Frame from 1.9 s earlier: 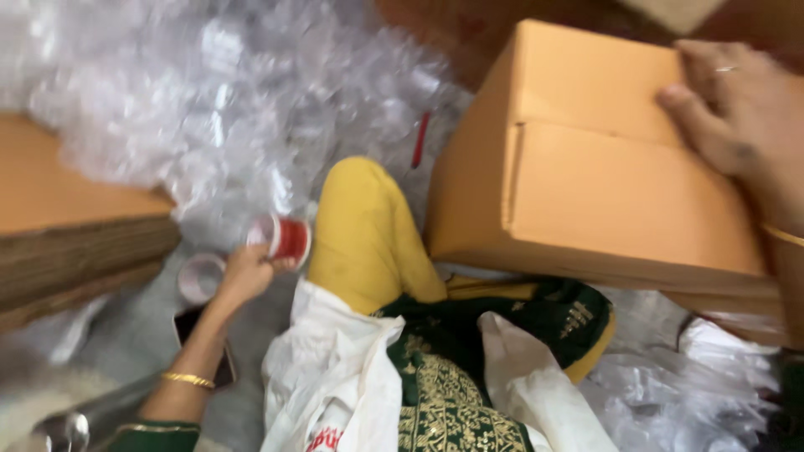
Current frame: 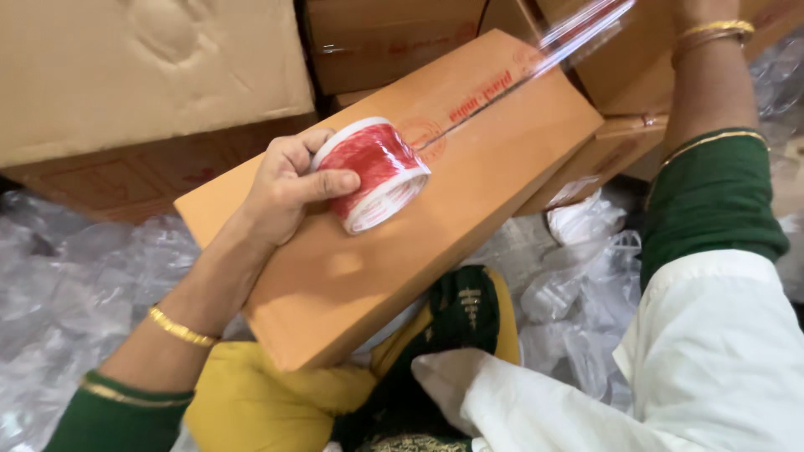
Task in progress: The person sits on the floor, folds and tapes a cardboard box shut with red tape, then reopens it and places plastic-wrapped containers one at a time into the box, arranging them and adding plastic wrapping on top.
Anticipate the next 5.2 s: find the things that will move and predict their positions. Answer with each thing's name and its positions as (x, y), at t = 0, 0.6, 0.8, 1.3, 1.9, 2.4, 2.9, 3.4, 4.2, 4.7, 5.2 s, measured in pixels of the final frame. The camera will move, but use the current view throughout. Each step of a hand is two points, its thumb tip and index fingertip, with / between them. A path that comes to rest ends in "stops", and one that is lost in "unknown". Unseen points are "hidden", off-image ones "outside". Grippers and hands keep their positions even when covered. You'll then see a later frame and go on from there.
brown cardboard box: (389, 201) (389, 201) (396, 205) (389, 213) (405, 195) (396, 189) (302, 240) (376, 201) (423, 173) stops
red printed tape roll: (372, 173) (403, 153) (404, 155) (400, 151) (301, 205) (234, 312) (353, 313) (353, 317) (365, 295) (368, 289) (362, 285)
red box cutter: (225, 294) (225, 294) (225, 294) (225, 294) (225, 294) (225, 294) (225, 294) (225, 294) (257, 256) (261, 262) (334, 279)
left hand: (355, 178)/(365, 157) (361, 166)/(357, 175) (358, 164)/(358, 174) (353, 154)/(362, 169) (310, 204)/(310, 194) (258, 267)/(251, 286) (362, 333)/(359, 298) (377, 301)/(364, 288) (271, 258)/(268, 262) (259, 277)/(258, 251) (312, 276)/(341, 255)

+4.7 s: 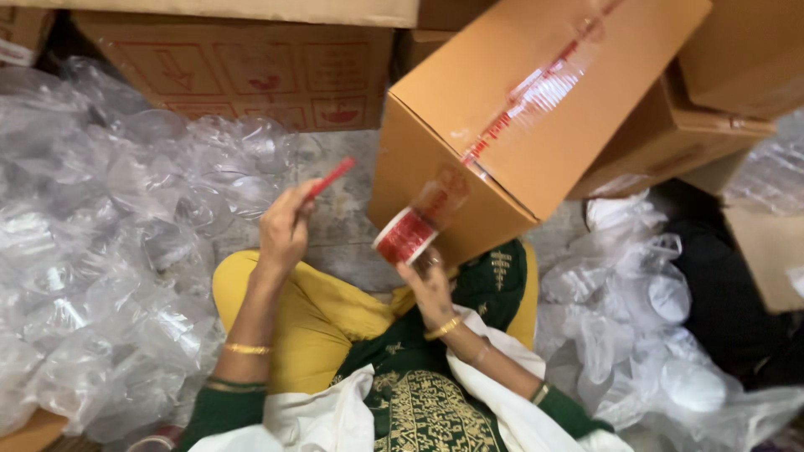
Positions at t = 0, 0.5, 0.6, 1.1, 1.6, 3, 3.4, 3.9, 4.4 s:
brown cardboard box: (521, 119) (521, 119) (521, 119) (521, 119) (521, 119) (515, 111) (443, 167) (465, 82) (528, 119)
red printed tape roll: (406, 239) (402, 233) (401, 234) (401, 235) (386, 246) (311, 244) hidden hidden hidden
red box cutter: (327, 182) (402, 211) (402, 209) (329, 194) (291, 217) stops
left hand: (311, 200)/(317, 173) (365, 210)/(399, 195) (366, 207)/(399, 194) (344, 201)/(344, 178) (394, 215)/(396, 216) (498, 202)/(493, 155) (282, 315)/(284, 289) (280, 223)/(272, 187) (315, 197)/(274, 175)
right hand: (404, 266)/(410, 245) (395, 247)/(388, 247) (395, 248)/(389, 246) (392, 253)/(390, 258) (386, 268)/(388, 262) (546, 236)/(546, 228) (537, 201)/(538, 202) (783, 117)/(801, 85) (510, 144)/(535, 135)

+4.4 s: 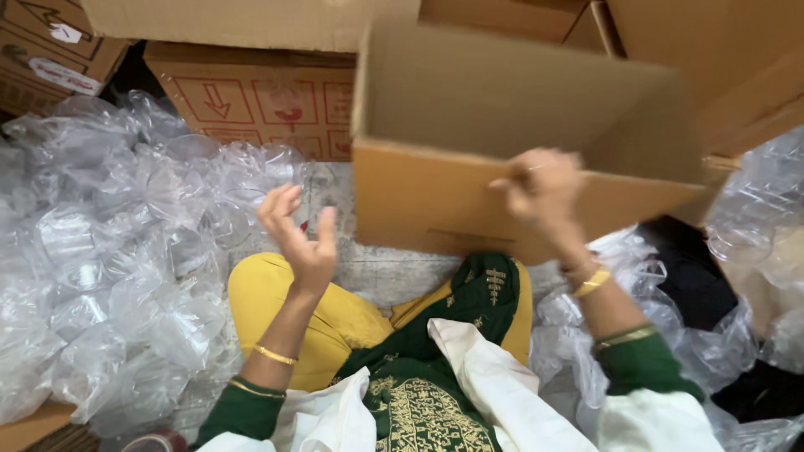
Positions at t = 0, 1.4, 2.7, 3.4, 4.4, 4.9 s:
brown cardboard box: (521, 151) (446, 125) (396, 178) (445, 171) stops
plastic-wrapped clear container: hidden hidden (696, 263) (337, 243) (316, 212) (316, 212)
plastic-wrapped clear container: hidden hidden hidden hidden (172, 177) (376, 159)
left hand: (332, 211)/(299, 188) (394, 195)/(387, 175) (347, 245)/(331, 240) (386, 249)/(366, 244) (199, 182)/(143, 163) (203, 142)/(177, 120)
right hand: (505, 171)/(527, 162) (473, 192)/(477, 166) (642, 285)/(724, 277) (364, 270)/(349, 243) (375, 199)/(366, 170) (365, 182)/(371, 115)

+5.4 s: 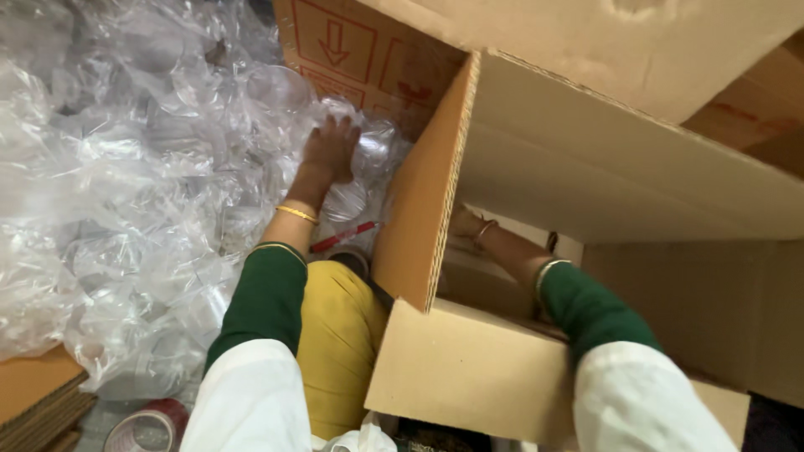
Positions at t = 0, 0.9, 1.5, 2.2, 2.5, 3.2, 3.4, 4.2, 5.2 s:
plastic-wrapped clear container: (327, 132) (257, 188) (462, 306) (452, 257) (452, 273) (452, 273) (452, 273) hidden hidden
plastic-wrapped clear container: hidden hidden hidden (568, 423) (247, 201) (464, 226) (461, 224) (458, 232) (458, 232)
plastic-wrapped clear container: (373, 147) (373, 147) (373, 147) (373, 147) (373, 147) (373, 143) (365, 150) (471, 174) (482, 278)
left hand: (351, 171)/(361, 117) (244, 216)/(218, 159) (297, 323)/(336, 213) (435, 433)/(431, 333) (269, 367)/(182, 252) (404, 164)/(389, 114) (394, 152)/(371, 107) (398, 267)/(306, 208) (368, 221)/(373, 168)
right hand: (420, 226)/(418, 200) (501, 238)/(501, 193) (479, 326)/(512, 200) (459, 262)/(445, 239) (467, 227)/(476, 180) (467, 221)/(466, 213) (466, 239)/(487, 216) (465, 234)/(456, 187) (486, 281)/(482, 268)

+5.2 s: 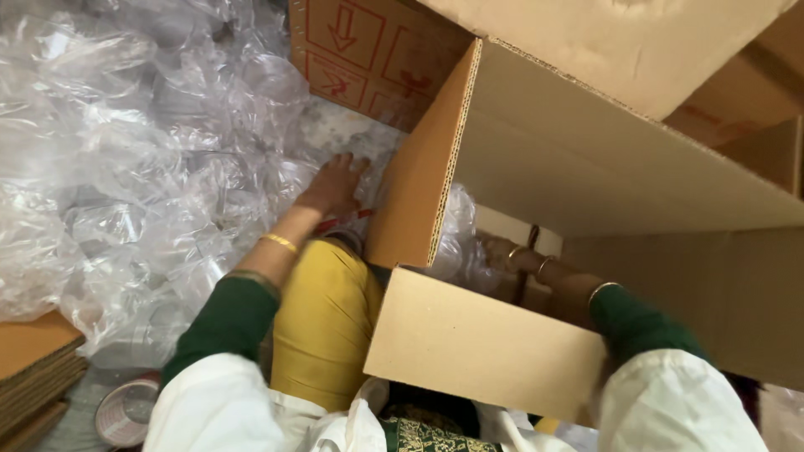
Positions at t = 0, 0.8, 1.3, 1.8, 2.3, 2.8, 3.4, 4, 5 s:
brown cardboard box: (572, 251) (572, 251) (572, 251) (572, 251) (591, 247) (573, 242) (582, 239) (556, 229) (542, 237)
plastic-wrapped clear container: (471, 264) hidden hidden hidden hidden hidden hidden hidden (489, 268)
plastic-wrapped clear container: (358, 186) (566, 200) (494, 232) stops
plastic-wrapped clear container: (289, 182) (289, 182) (269, 180) (338, 120) (541, 253) (509, 278) (534, 282) stops
plastic-wrapped clear container: hidden hidden hidden hidden hidden hidden hidden (581, 428) (633, 274)
left hand: (366, 202)/(373, 151) (542, 310)/(557, 251) (320, 212)/(312, 149) (396, 186)/(344, 134) (491, 311)/(495, 251) (483, 300)/(482, 256) (464, 264)/(457, 236) (456, 256)/(446, 233) (451, 276)/(443, 252)
right hand: (475, 267)/(471, 255) (561, 259)/(619, 178) (490, 227)/(489, 224) (501, 236)/(515, 160) (547, 254)/(550, 220) (502, 279)/(497, 259) (651, 305)/(684, 295) (528, 429)/(578, 388) (641, 302)/(681, 269)

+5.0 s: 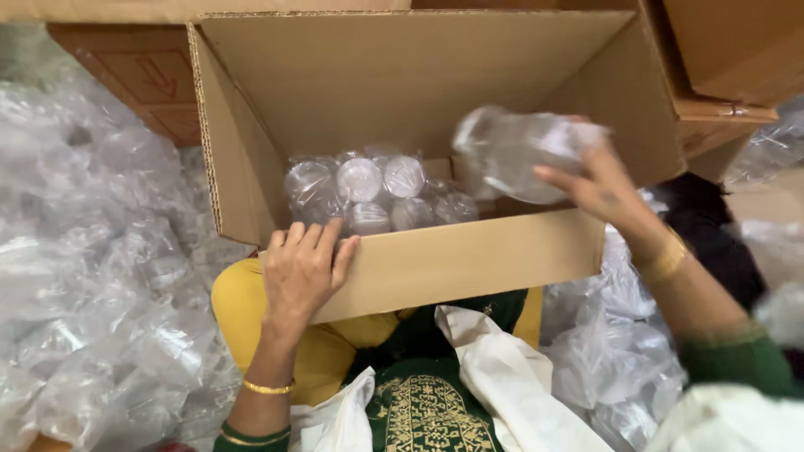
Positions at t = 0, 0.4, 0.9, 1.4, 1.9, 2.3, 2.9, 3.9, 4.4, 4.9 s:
brown cardboard box: (421, 163) (429, 172) (437, 164) (455, 143) (453, 137) (417, 166) (405, 200) (398, 225) stops
plastic-wrapped clear container: (521, 153) (456, 182) (445, 168) stops
plastic-wrapped clear container: hidden hidden hidden (621, 337) (603, 316) (690, 155) (525, 216) (516, 229) (516, 234) (507, 227)
left hand: (354, 238)/(336, 221) (367, 256)/(344, 237) (362, 249)/(339, 235) (358, 225)/(335, 223) (357, 224)/(335, 221) (357, 233)/(336, 225) (365, 266)/(343, 249) (377, 321)/(348, 307) unknown
right hand: (544, 174)/(564, 126) (453, 180)/(465, 183) (468, 158)/(480, 136) (614, 305)/(667, 288) (582, 311)/(620, 281) (643, 204)/(667, 152) (506, 205)/(513, 197) (503, 216)/(512, 214) (496, 210)/(512, 216) (480, 186)/(487, 191)

